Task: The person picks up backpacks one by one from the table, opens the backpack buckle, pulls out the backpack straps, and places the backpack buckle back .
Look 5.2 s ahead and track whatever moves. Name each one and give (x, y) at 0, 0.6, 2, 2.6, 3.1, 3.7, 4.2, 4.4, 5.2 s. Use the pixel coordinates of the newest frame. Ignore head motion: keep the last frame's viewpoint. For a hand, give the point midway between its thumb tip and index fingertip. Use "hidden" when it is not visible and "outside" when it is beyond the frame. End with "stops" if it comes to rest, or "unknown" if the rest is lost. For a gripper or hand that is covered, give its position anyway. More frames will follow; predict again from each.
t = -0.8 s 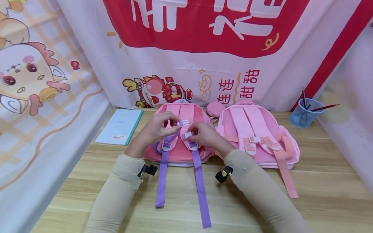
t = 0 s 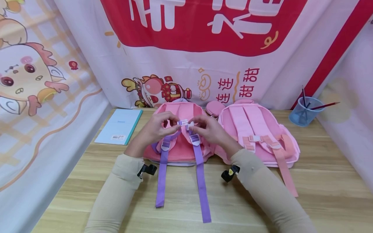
left hand: (176, 126) (174, 126) (188, 128) (183, 139) (185, 138) (204, 133) (225, 133) (232, 134) (248, 140)
right hand: (187, 125) (183, 122) (195, 125) (207, 136) (211, 137) (233, 132) (254, 133) (257, 134) (254, 139)

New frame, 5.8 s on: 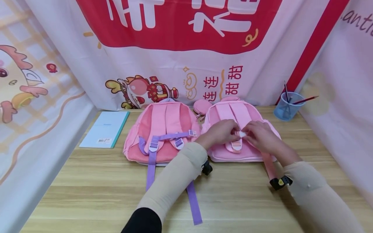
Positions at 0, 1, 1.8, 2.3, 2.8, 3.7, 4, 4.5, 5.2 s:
left hand: (236, 136) (234, 135) (233, 134) (233, 133) (233, 127) (231, 121) stops
right hand: (240, 136) (240, 134) (248, 133) (245, 135) (238, 133) (238, 121) (240, 119) (237, 119) (235, 118)

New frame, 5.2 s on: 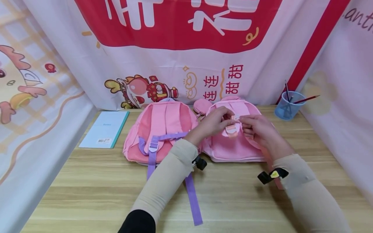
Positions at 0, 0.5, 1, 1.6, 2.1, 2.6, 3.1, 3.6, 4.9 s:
right hand: (235, 118) (236, 120) (238, 119) (234, 119) (241, 121) (236, 119) (236, 118) (236, 120) (242, 113)

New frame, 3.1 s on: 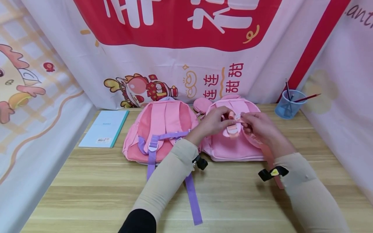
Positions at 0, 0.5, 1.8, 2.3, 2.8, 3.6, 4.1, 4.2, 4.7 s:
left hand: (231, 121) (232, 122) (234, 121) (236, 114) (236, 113) (236, 115) stops

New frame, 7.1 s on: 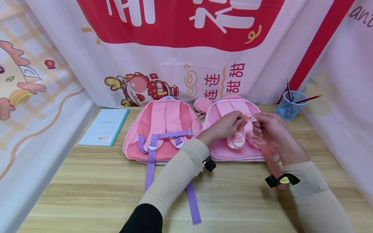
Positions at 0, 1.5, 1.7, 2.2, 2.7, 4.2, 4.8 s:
left hand: (240, 123) (247, 117) (246, 117) (245, 118) (246, 120) stops
right hand: (250, 114) (253, 118) (252, 118) (248, 117) (246, 118) (254, 117) (260, 115)

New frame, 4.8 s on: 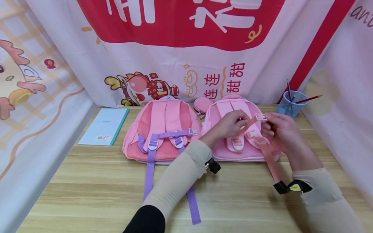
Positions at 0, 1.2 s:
left hand: (244, 122) (243, 133)
right hand: (260, 115) (276, 122)

